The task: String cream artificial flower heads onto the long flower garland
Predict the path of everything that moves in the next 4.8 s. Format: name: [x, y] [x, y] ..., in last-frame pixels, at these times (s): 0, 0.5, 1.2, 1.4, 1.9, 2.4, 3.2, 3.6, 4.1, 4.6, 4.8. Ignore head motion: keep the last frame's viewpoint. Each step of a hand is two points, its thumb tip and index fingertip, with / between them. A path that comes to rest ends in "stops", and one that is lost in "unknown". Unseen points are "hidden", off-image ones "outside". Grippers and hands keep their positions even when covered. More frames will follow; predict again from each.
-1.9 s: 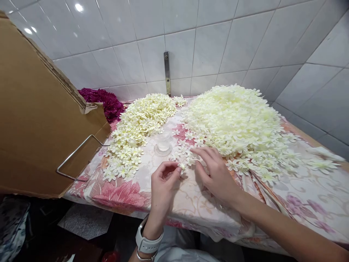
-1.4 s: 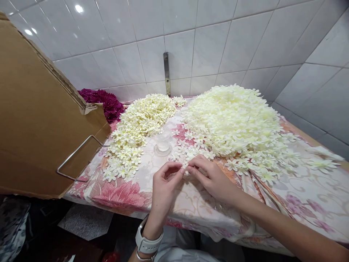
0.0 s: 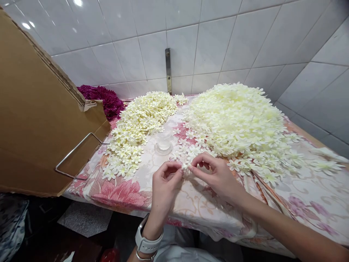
small white artificial flower head: [185, 168] [185, 168] [185, 167] [184, 167] [186, 168] [189, 169] [185, 169] [184, 174] [175, 181] hidden hidden
left hand: [186, 170]/[183, 169] [184, 169]/[181, 168] [183, 167]/[179, 167] [182, 167]/[178, 167] [184, 169]/[183, 165] [188, 170]/[187, 167] [185, 166]/[183, 169] [181, 165]/[178, 163] [164, 165]/[163, 159] [156, 172]/[160, 167] [156, 173]/[160, 168]
right hand: [192, 166]/[192, 171] [198, 159]/[196, 159] [193, 163]/[193, 168] [195, 161]/[197, 165] [197, 155]/[200, 165] [191, 164]/[190, 168] [191, 165]/[190, 165] [187, 169]/[187, 172] [191, 176]/[190, 178] [167, 178]/[165, 172] [175, 160]/[174, 160]

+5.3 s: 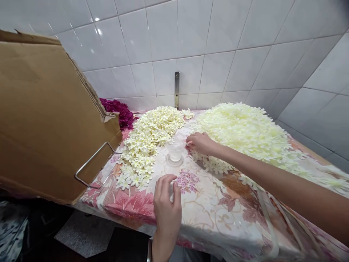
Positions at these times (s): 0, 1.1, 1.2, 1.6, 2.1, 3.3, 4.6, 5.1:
cream artificial flower head with yellow centre: hidden hidden hidden hidden hidden [174, 157] [174, 178] [181, 178]
left hand: [172, 184]/[177, 180] [172, 186]/[178, 182] [172, 185]/[179, 182] [174, 185]/[179, 182] [173, 185]/[179, 183] [166, 171]/[173, 168] [163, 169]/[175, 169] [168, 171]/[186, 169]
right hand: [188, 145]/[187, 142] [165, 131]/[163, 130] [170, 130]/[170, 132] [190, 140]/[201, 135] [173, 136]/[171, 137] [173, 161]/[171, 156] [176, 181]/[173, 181] [184, 179]/[177, 177]

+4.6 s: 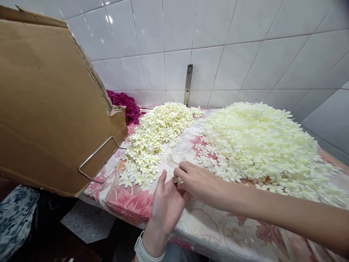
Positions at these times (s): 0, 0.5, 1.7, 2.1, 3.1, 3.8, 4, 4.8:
cream artificial flower head with yellow centre: [179, 180] [188, 182] [198, 182] [206, 174] [197, 184] [207, 171] [204, 177] [209, 177]
left hand: [169, 170]/[183, 173] [174, 173]/[194, 174] [197, 184]/[200, 186] [190, 183]/[191, 179] [202, 187]/[206, 192] [187, 182]/[188, 178] [188, 182]/[187, 178] [197, 182]/[198, 182]
right hand: [182, 184]/[179, 184] [192, 184]/[184, 180] [200, 187]/[189, 176] [206, 180]/[202, 186] [200, 190]/[192, 186] [210, 175]/[197, 168] [205, 178]/[195, 168] [205, 176]/[209, 187]

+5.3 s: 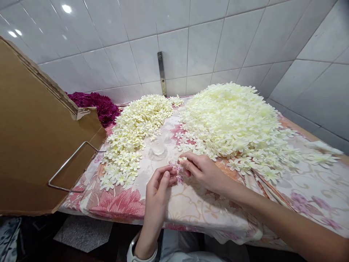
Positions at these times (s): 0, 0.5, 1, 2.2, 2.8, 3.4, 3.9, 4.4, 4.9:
cream artificial flower head with yellow centre: [183, 159] [189, 158] [178, 165] [179, 163] [179, 172] [185, 176] [187, 177] [189, 179] [190, 179]
left hand: [168, 170]/[172, 169] [169, 170]/[173, 169] [177, 166]/[180, 164] [173, 167]/[174, 166] [179, 172]/[177, 176] [181, 176]/[182, 179] [182, 177]/[184, 180] [189, 183]/[187, 179] [185, 179]/[185, 178]
right hand: [181, 161]/[184, 171] [186, 160]/[175, 151] [180, 169]/[170, 163] [181, 162]/[184, 171] [194, 162]/[189, 153] [191, 167]/[192, 170] [195, 172]/[194, 171] [193, 179]/[194, 185] [197, 177]/[196, 179]

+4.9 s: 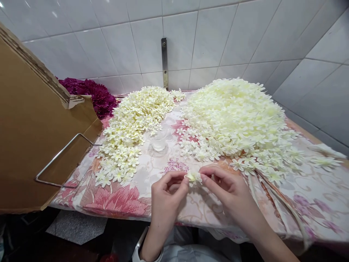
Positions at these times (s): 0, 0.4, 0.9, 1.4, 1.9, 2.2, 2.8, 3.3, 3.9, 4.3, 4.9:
left hand: [188, 179]/[188, 178] [193, 182]/[189, 174] [188, 179]/[186, 174] [189, 180]/[187, 174] [193, 182]/[189, 175] [191, 183]/[187, 175] [187, 179]/[184, 174] [188, 180]/[184, 175] [188, 179]/[185, 175] [188, 179]/[185, 175] [186, 177]/[183, 170]
right hand: [202, 177]/[199, 178] [197, 181]/[199, 185] [202, 179]/[199, 171] [197, 180]/[195, 179] [196, 180]/[198, 184] [198, 179]/[198, 182] [211, 170]/[210, 168] [223, 162]/[217, 163] [215, 165]/[220, 170] [220, 163]/[222, 161] [227, 148]/[223, 149]

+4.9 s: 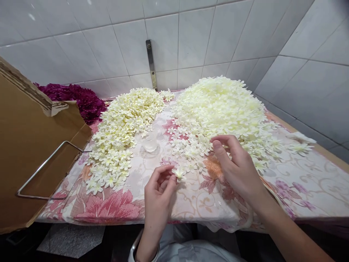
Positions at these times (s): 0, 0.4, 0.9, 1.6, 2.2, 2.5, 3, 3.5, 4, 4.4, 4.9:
cream artificial flower head with yellow centre: [179, 172] [183, 174] [193, 175] [183, 174] [182, 177] [183, 175] [187, 171] [187, 186] [193, 179] [201, 181] [195, 177]
left hand: [177, 175]/[174, 169] [177, 175]/[174, 171] [194, 180]/[193, 173] [185, 173]/[189, 183] [184, 172]/[186, 188] [183, 175]/[175, 158] [187, 175]/[185, 190] [184, 175]/[179, 198] [188, 179]/[187, 189] [192, 183]/[197, 176] [191, 180]/[195, 180]
right hand: [212, 144]/[210, 145] [184, 176]/[197, 192] [197, 168]/[203, 190] [196, 177]/[190, 178] [190, 180]/[189, 185] [191, 176]/[189, 179] [196, 183]/[191, 185] [189, 183]/[190, 189] [187, 184]/[195, 197] [198, 177]/[220, 200] [194, 175]/[197, 194]

